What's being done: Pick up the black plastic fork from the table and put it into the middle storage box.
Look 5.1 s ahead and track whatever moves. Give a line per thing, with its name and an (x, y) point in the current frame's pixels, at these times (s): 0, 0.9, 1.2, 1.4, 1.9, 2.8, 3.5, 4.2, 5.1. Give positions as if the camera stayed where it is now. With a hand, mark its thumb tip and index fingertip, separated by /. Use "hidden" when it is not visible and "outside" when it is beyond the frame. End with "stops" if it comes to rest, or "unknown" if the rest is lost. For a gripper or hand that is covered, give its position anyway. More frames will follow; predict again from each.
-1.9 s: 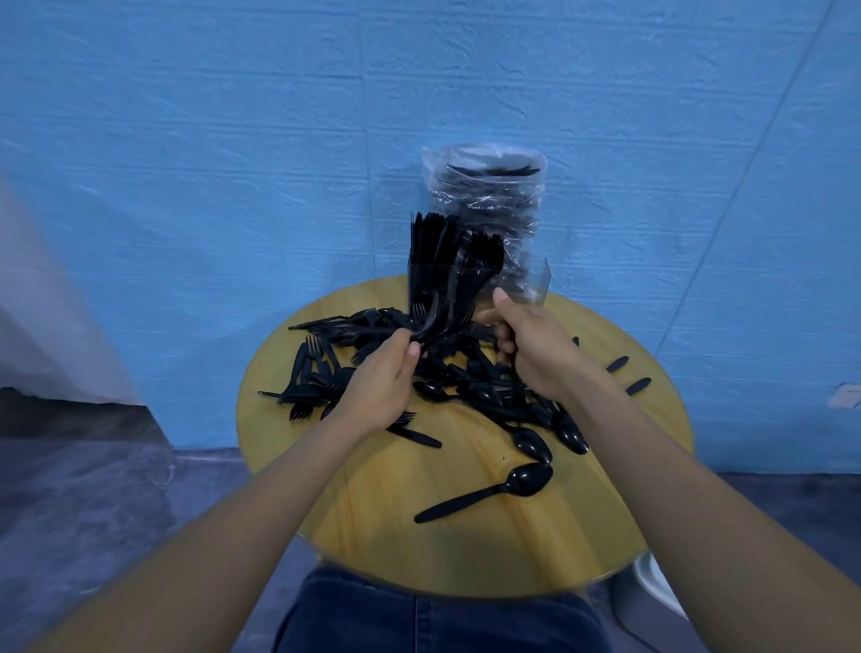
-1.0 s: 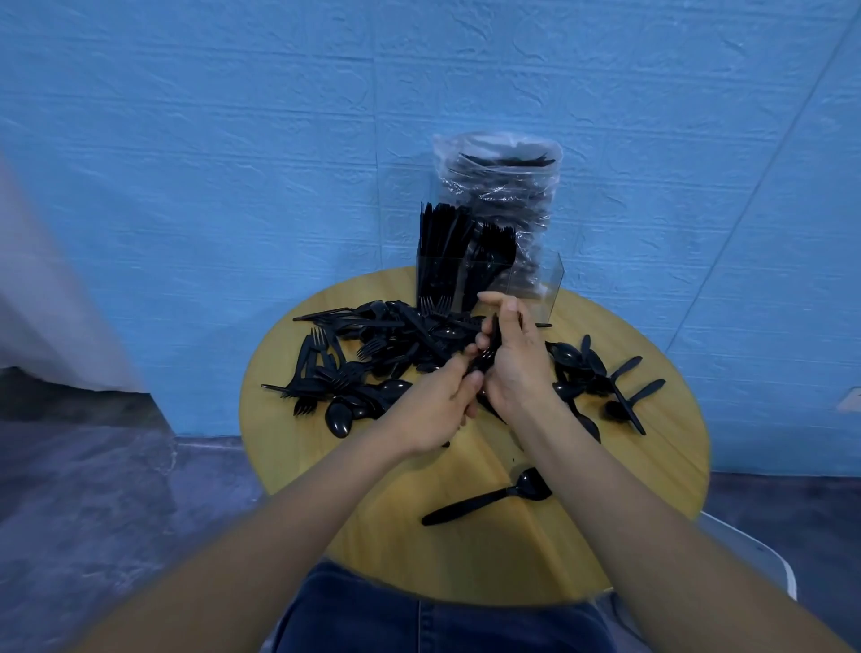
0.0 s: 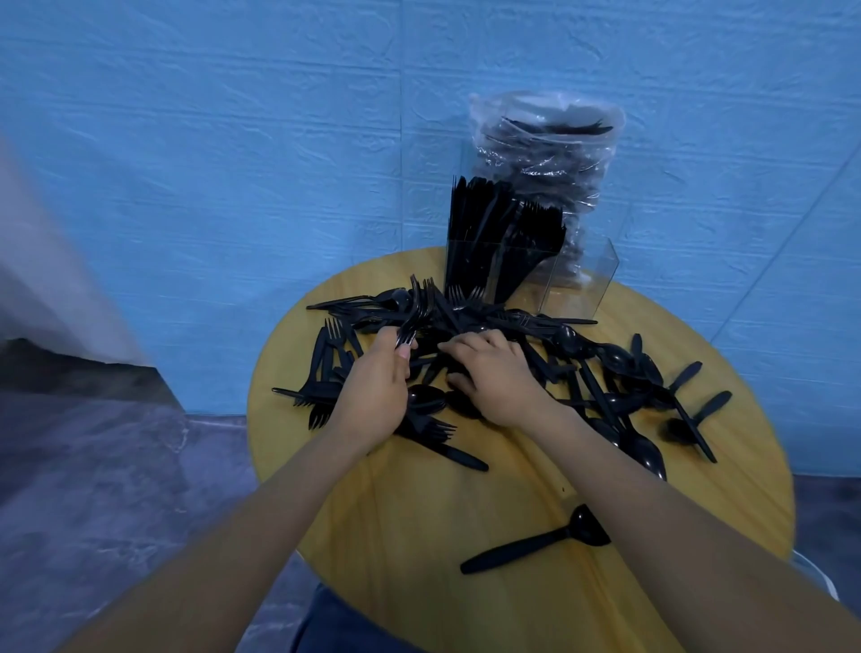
bunch of black plastic forks: (409, 327) (472, 344) (481, 358) (479, 356) (444, 303) (457, 287) (505, 300) (545, 268) (581, 200)
black plastic fork: hidden hidden hidden (518, 354) (515, 319) (481, 328) hidden hidden hidden
left hand: (407, 339)/(417, 342) (472, 347)/(472, 364) (478, 362)/(483, 376) (477, 363)/(477, 374) (462, 291)/(461, 327) (457, 295)/(472, 314) (507, 316)/(505, 328) (539, 288)/(540, 277) (489, 283)/(509, 247)
right hand: (450, 365)/(437, 332) (500, 364)/(493, 367) (508, 380)/(507, 369) (516, 361)/(514, 350) (559, 333)/(552, 312) (495, 353)/(486, 354) (521, 281)/(510, 279) (537, 228)/(557, 259) (613, 172)/(617, 185)

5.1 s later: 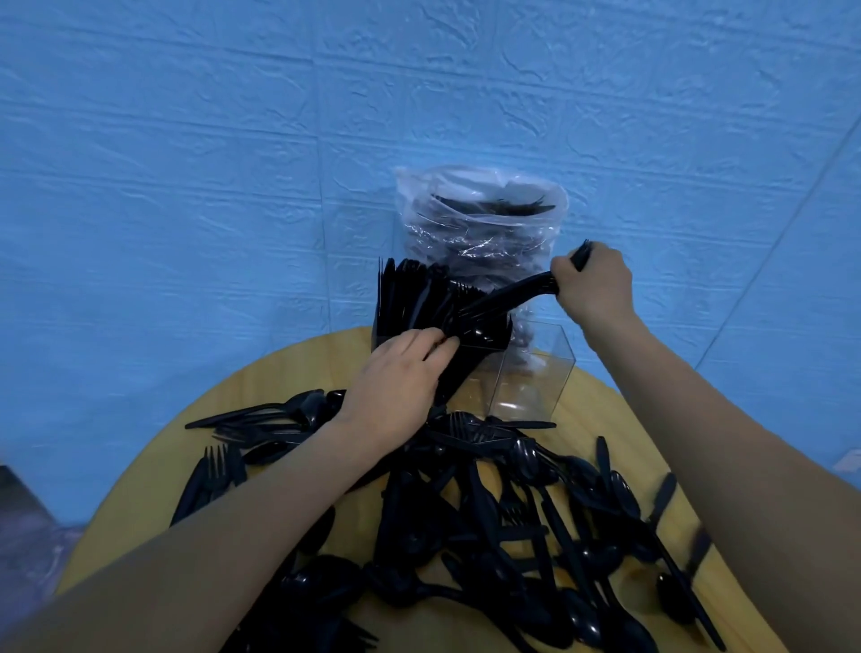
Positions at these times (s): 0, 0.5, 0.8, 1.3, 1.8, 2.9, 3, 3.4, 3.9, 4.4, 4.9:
bunch of black plastic forks: (527, 287) (465, 306) hidden hidden hidden hidden hidden hidden hidden hidden hidden
bunch of black plastic forks: hidden hidden hidden hidden hidden hidden hidden (462, 422) (483, 398) (530, 433) (645, 425)
left hand: (426, 386)/(448, 342) (425, 381)/(447, 344) (420, 383)/(444, 343) (453, 424)/(455, 388) (445, 439)/(447, 430) (482, 453)/(454, 419) (465, 448)/(448, 414) (451, 438)/(449, 414) (483, 413)/(485, 407) (521, 447)/(542, 449) (567, 508)/(557, 454)
right hand: (561, 258)/(565, 272) (483, 270)/(489, 253) (454, 294)/(457, 281) (528, 406)/(516, 393) (554, 491)/(542, 468) (496, 494)/(527, 502) (494, 494)/(530, 493) (531, 467)/(533, 476) (582, 425)/(572, 417) (532, 411)/(533, 413) (683, 401)/(683, 402)

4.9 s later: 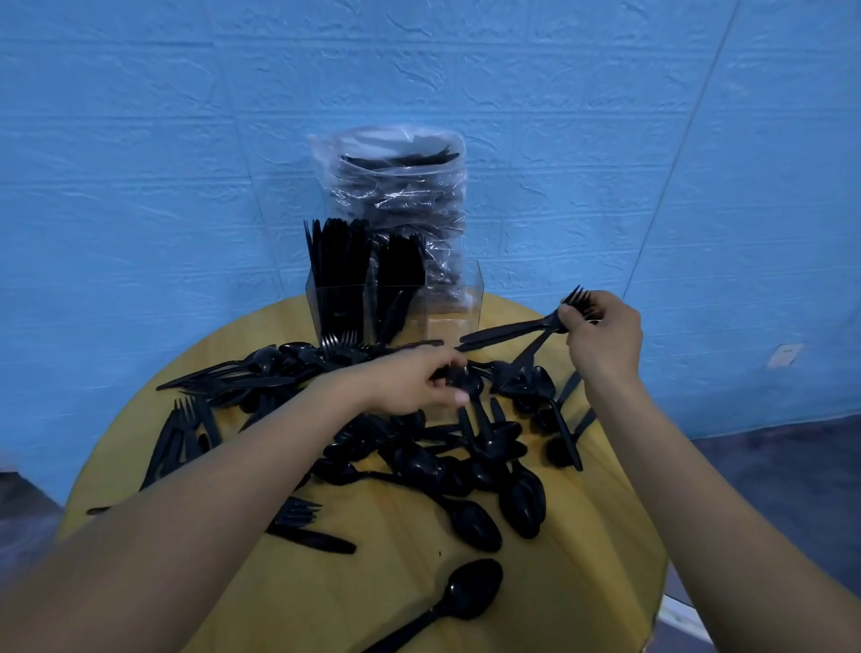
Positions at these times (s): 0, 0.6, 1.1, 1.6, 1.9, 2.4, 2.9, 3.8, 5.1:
bunch of black plastic forks: (535, 327) (505, 342) (501, 349) (501, 349) (485, 361) (496, 358) (450, 357) (376, 388) (375, 393)
black plastic fork: hidden hidden hidden hidden hidden (357, 397) (277, 349) (359, 433) hidden
left hand: (470, 396)/(470, 362) (403, 375)/(384, 357) (399, 400)/(392, 362) (377, 364)/(377, 369) (377, 464)/(377, 428) (359, 380)/(365, 379) (296, 309)/(300, 299) (373, 354)/(386, 336) (350, 428)/(368, 395)
right hand: (562, 302)/(561, 303) (532, 318)/(530, 320) (527, 323)/(524, 325) (534, 321)/(533, 324) (520, 330)/(519, 334) (534, 329)/(531, 334) (482, 321)/(478, 326) (382, 355)/(376, 358) (384, 361)/(370, 335)

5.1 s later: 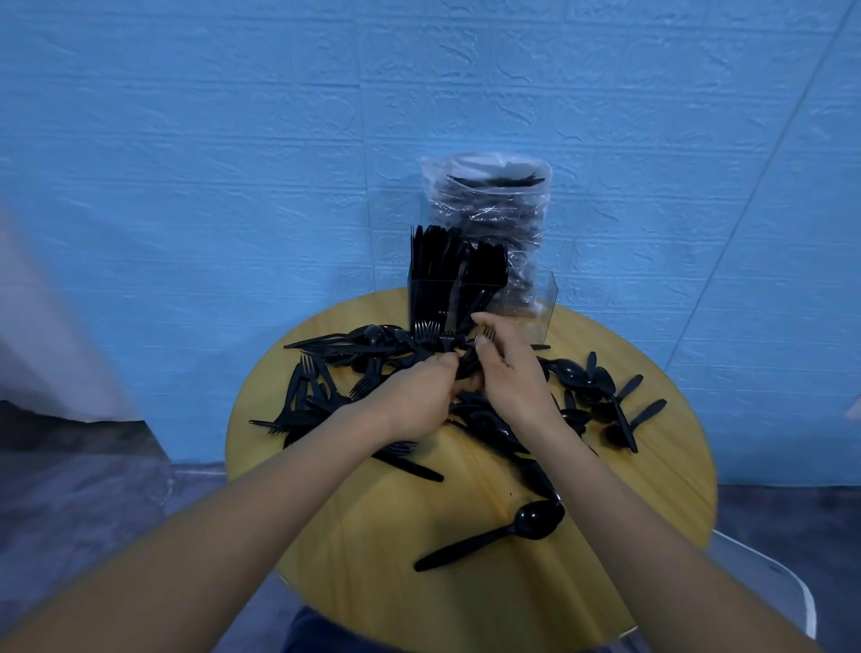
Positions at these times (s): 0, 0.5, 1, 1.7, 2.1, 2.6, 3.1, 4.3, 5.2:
bunch of black plastic forks: (468, 361) (457, 366) (407, 383) (296, 369) (305, 370) (308, 369) (308, 369) (315, 369) (425, 321)
black plastic fork: hidden hidden hidden hidden hidden hidden (385, 395) (451, 352) (515, 343)
left hand: (446, 386)/(460, 365) (462, 389)/(455, 365) (405, 392)/(423, 414) (294, 384)/(320, 399) (302, 387)/(327, 401) (303, 386)/(326, 400) (303, 386)/(327, 398) (312, 384)/(335, 398) (416, 323)/(435, 344)
right hand: (480, 335)/(469, 315) (473, 335)/(462, 321) (418, 343)/(407, 329) (388, 424)/(388, 400) (409, 417)/(380, 379) (397, 384)/(384, 367) (382, 399)/(388, 404) (415, 378)/(431, 386) (497, 347)/(488, 340)

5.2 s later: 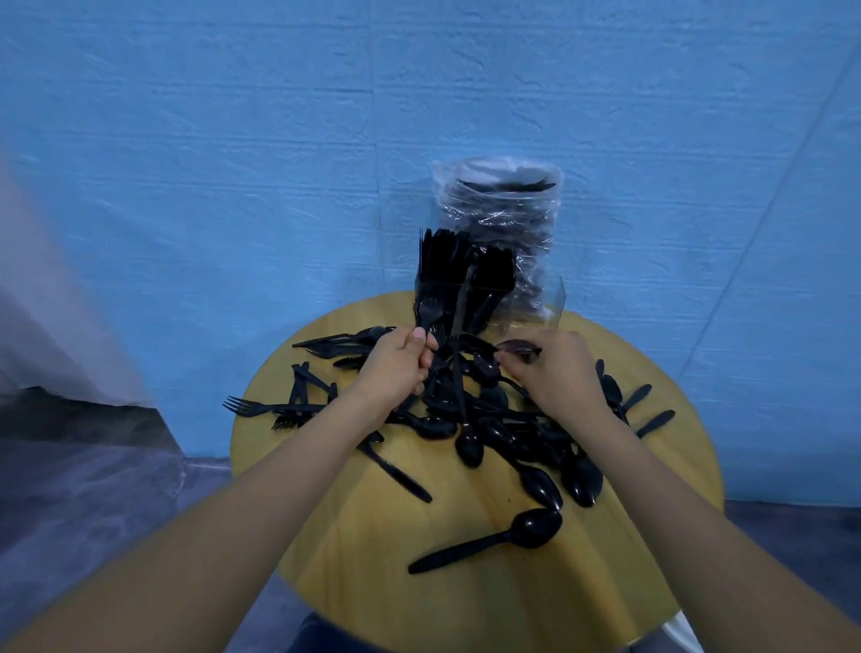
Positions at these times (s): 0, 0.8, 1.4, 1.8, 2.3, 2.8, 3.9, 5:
bunch of black plastic forks: (428, 324) (451, 335) (444, 339) (427, 349) (418, 367) (415, 364) (219, 377) (285, 357)
black plastic fork: (518, 349) (513, 321) (480, 347) (464, 362) (430, 386) hidden hidden hidden
black plastic fork: (276, 408) (276, 408) (276, 408) (276, 408) (276, 408) (276, 408) (302, 406) (298, 385)
left hand: (419, 325)/(437, 347) (450, 346)/(460, 359) (453, 345)/(453, 366) (427, 362)/(439, 380) (415, 357)/(437, 376) (409, 353)/(436, 378) (229, 385)/(244, 406) (284, 366)/(304, 377)
right hand: (500, 352)/(491, 345) (487, 313)/(505, 310) (473, 316)/(481, 322) (470, 332)/(486, 342) (425, 324)/(443, 332) (414, 331)/(425, 326) (309, 407)/(302, 395) (302, 372)/(300, 378)

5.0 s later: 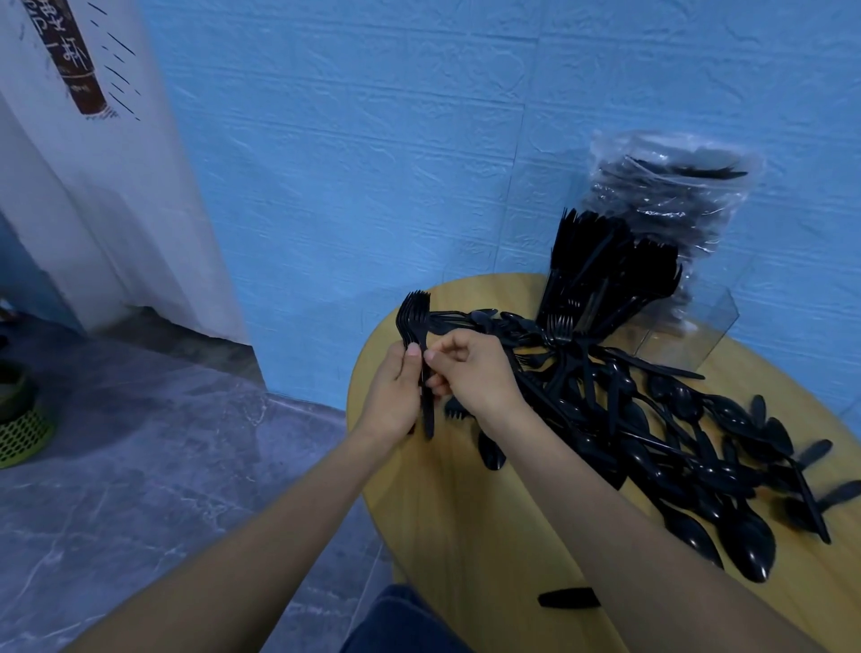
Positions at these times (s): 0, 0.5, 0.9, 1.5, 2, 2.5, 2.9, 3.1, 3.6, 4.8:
bunch of black plastic forks: (413, 330) (396, 326) (401, 325) (408, 327) (410, 329) (408, 328) (402, 324) (423, 308) (461, 321) (462, 323)
pair of black plastic forks: hidden (458, 382) (458, 382) (458, 382) (458, 382) (458, 389) (482, 329) (474, 324) (488, 341) hidden
left hand: (412, 340)/(428, 355) (400, 337)/(415, 358) (405, 339)/(414, 364) (410, 343)/(417, 368) (413, 344)/(418, 367) (412, 341)/(418, 365) (406, 336)/(417, 360) (426, 325)/(439, 344) (467, 328)/(483, 345) (466, 334)/(471, 356)
right hand: (429, 350)/(425, 356) (464, 369)/(470, 360) (466, 371)/(473, 382) (513, 327)/(513, 334) (502, 359)/(489, 329) (477, 372)/(453, 375) (477, 343)/(478, 339) (458, 341)/(461, 337) (478, 334)/(475, 351) (522, 321)/(527, 298)

